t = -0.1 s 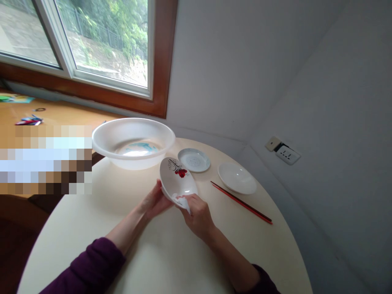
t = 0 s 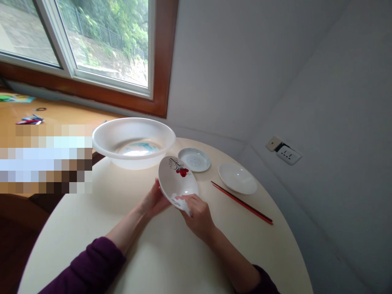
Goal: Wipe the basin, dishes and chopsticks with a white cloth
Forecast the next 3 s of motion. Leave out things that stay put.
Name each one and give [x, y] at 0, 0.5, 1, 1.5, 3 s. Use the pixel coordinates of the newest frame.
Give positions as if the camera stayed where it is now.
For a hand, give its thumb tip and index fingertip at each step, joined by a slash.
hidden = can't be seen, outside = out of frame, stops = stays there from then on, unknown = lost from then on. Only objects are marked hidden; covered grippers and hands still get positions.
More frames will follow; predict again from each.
white dish with red flower pattern: [178, 182] [177, 189] [177, 185] [173, 193] [179, 189]
white cloth: [181, 203] [190, 208] [184, 205] [189, 211] [195, 204]
right hand: [179, 206]/[175, 202] [188, 205]/[184, 201] [179, 208]/[179, 201] [186, 212]/[182, 205] [185, 210]/[189, 206]

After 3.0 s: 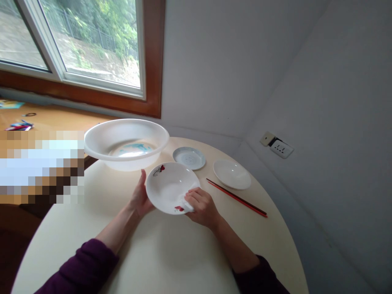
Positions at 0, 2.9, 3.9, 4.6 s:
white dish with red flower pattern: [173, 188] [165, 200] [167, 189] [172, 194]
white cloth: [189, 202] hidden [188, 183] hidden
left hand: [149, 171]/[168, 171] [160, 177]/[158, 174] [161, 178]/[156, 181] [161, 179]/[157, 183]
right hand: [179, 208]/[183, 204] [169, 185]/[157, 192] [186, 185]/[180, 172] [187, 179]/[183, 189]

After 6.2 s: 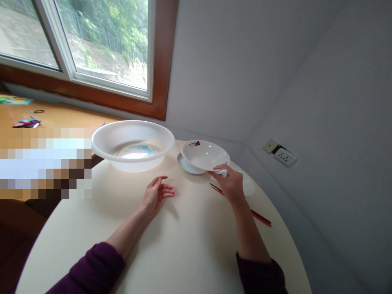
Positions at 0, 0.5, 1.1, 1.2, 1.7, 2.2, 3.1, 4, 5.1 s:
white dish with red flower pattern: [205, 155] [197, 153] [196, 157] stops
white cloth: [221, 172] [201, 166] [199, 169] [199, 168] [197, 171] [198, 172] [202, 176] [234, 174] hidden
plain white dish: [244, 183] [244, 183] [244, 183] [244, 183] [244, 183] [244, 183] [244, 183] [244, 183] [237, 180]
right hand: [209, 171]/[213, 171] [196, 163]/[197, 163] [194, 166]/[195, 165] [194, 167]/[195, 166] [192, 169]/[194, 167] [194, 170]/[196, 166] [196, 173]/[197, 171] [234, 177]/[233, 169] [233, 184]/[232, 189]

